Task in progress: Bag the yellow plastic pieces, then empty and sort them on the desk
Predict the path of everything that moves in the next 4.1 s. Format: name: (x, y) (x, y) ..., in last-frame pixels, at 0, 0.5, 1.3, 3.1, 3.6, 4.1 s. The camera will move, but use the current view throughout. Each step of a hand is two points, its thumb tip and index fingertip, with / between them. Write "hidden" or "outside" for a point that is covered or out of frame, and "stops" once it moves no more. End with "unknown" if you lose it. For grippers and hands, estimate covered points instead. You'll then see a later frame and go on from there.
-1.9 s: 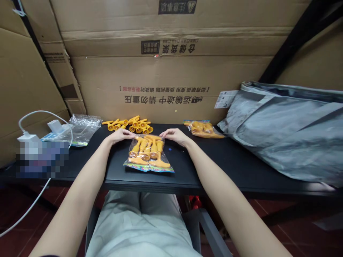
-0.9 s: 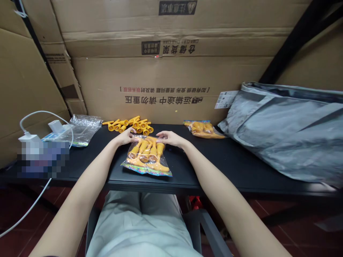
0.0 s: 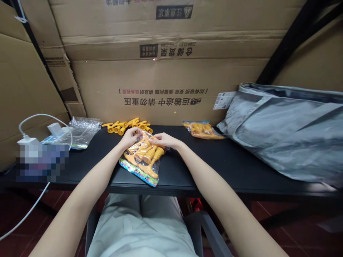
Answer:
clear bag packed with yellow pieces: (143, 156) (143, 152) (197, 118) hidden (195, 125) (202, 126)
left hand: (142, 133)/(141, 134) (140, 132)/(141, 131) (124, 130)/(122, 128) (124, 132)/(125, 129) (124, 131)/(125, 129) (107, 129)/(103, 124)
right hand: (149, 142)/(149, 143) (149, 141)/(147, 139) (210, 121)/(211, 120) unknown

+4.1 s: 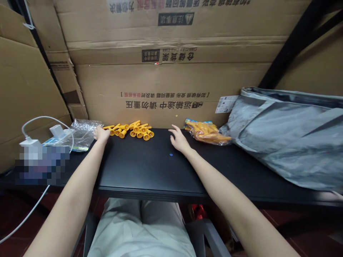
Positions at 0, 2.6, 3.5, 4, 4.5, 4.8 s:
clear plastic bag with colorful header: (84, 134) hidden (118, 143) stops
yellow plastic horn-shaped piece: hidden hidden (166, 134) (159, 124) (144, 142) (144, 146)
right hand: (171, 136)/(167, 131) (150, 137)/(148, 134) (170, 138)/(172, 135) (165, 126)/(165, 124) (148, 143)/(148, 138) (145, 150)/(142, 145)

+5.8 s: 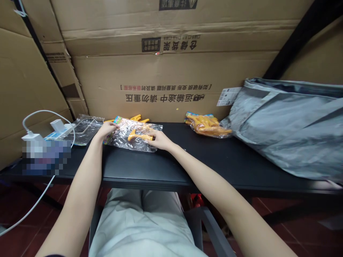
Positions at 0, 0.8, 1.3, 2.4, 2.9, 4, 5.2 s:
clear plastic bag with colorful header: (133, 135) (142, 136) (141, 136) (134, 137) (130, 137) (132, 138) (134, 142)
yellow plastic horn-shaped piece: (138, 141) (137, 139) (132, 142) (128, 145) stops
yellow plastic horn-shaped piece: hidden hidden hidden hidden (153, 132) (171, 123) (146, 139)
left hand: (117, 129)/(119, 129) (127, 130)/(130, 127) (128, 131)/(130, 128) (131, 129)/(126, 122) (126, 128)/(120, 122) (132, 130)/(128, 123) (137, 131)/(132, 125)

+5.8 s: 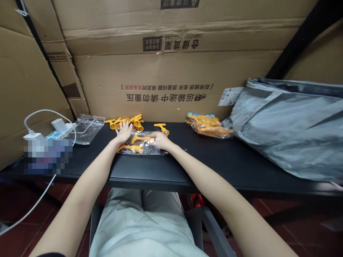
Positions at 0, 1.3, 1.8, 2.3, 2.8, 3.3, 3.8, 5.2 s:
yellow plastic horn-shaped piece: (162, 129) (162, 129) (162, 129) (162, 129) (162, 129) (164, 131) (169, 132) (153, 136)
left hand: (132, 124)/(130, 119) (129, 122)/(132, 120) (129, 122)/(137, 125) unknown
right hand: (146, 141)/(143, 140) (143, 140)/(146, 137) (139, 153)/(139, 150) (141, 147)/(140, 146) (170, 132)/(161, 130) (168, 134)/(161, 131) (168, 135)/(168, 129) (160, 139)/(160, 140)

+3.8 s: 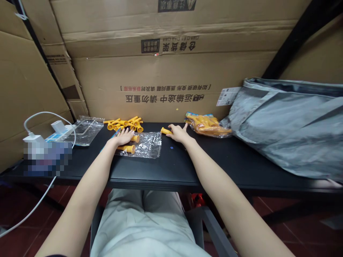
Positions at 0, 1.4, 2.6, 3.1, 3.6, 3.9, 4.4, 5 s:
clear plastic bag with colorful header: (136, 144) (138, 143) (141, 141) (142, 141) (141, 141) (140, 142) hidden hidden
yellow plastic horn-shaped piece: (168, 133) (153, 136) (143, 134) stops
yellow plastic horn-shaped piece: hidden hidden hidden hidden hidden hidden (139, 126) (158, 124)
right hand: (168, 135)/(168, 130) (160, 140)/(160, 140) (151, 139)/(151, 133) (162, 130)/(158, 132) (144, 124)/(144, 116) (143, 129)/(142, 125) (142, 128)/(139, 125) (161, 127)/(158, 123)

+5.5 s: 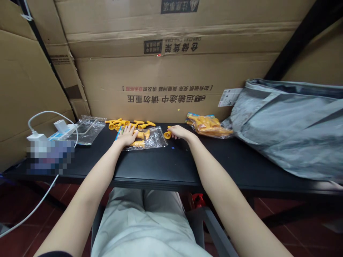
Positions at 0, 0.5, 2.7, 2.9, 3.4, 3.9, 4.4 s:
yellow plastic horn-shaped piece: (168, 133) (168, 129) (142, 140) stops
left hand: (138, 131)/(134, 126) (137, 131)/(134, 126) (131, 124)/(131, 123) (133, 126)/(132, 123) (136, 128)/(135, 126) stops
right hand: (168, 131)/(166, 133) (175, 130)/(169, 129) (149, 140)/(151, 140) (148, 141)/(152, 141) (152, 120)/(151, 114) (144, 133)/(139, 124) (156, 128)/(153, 126)

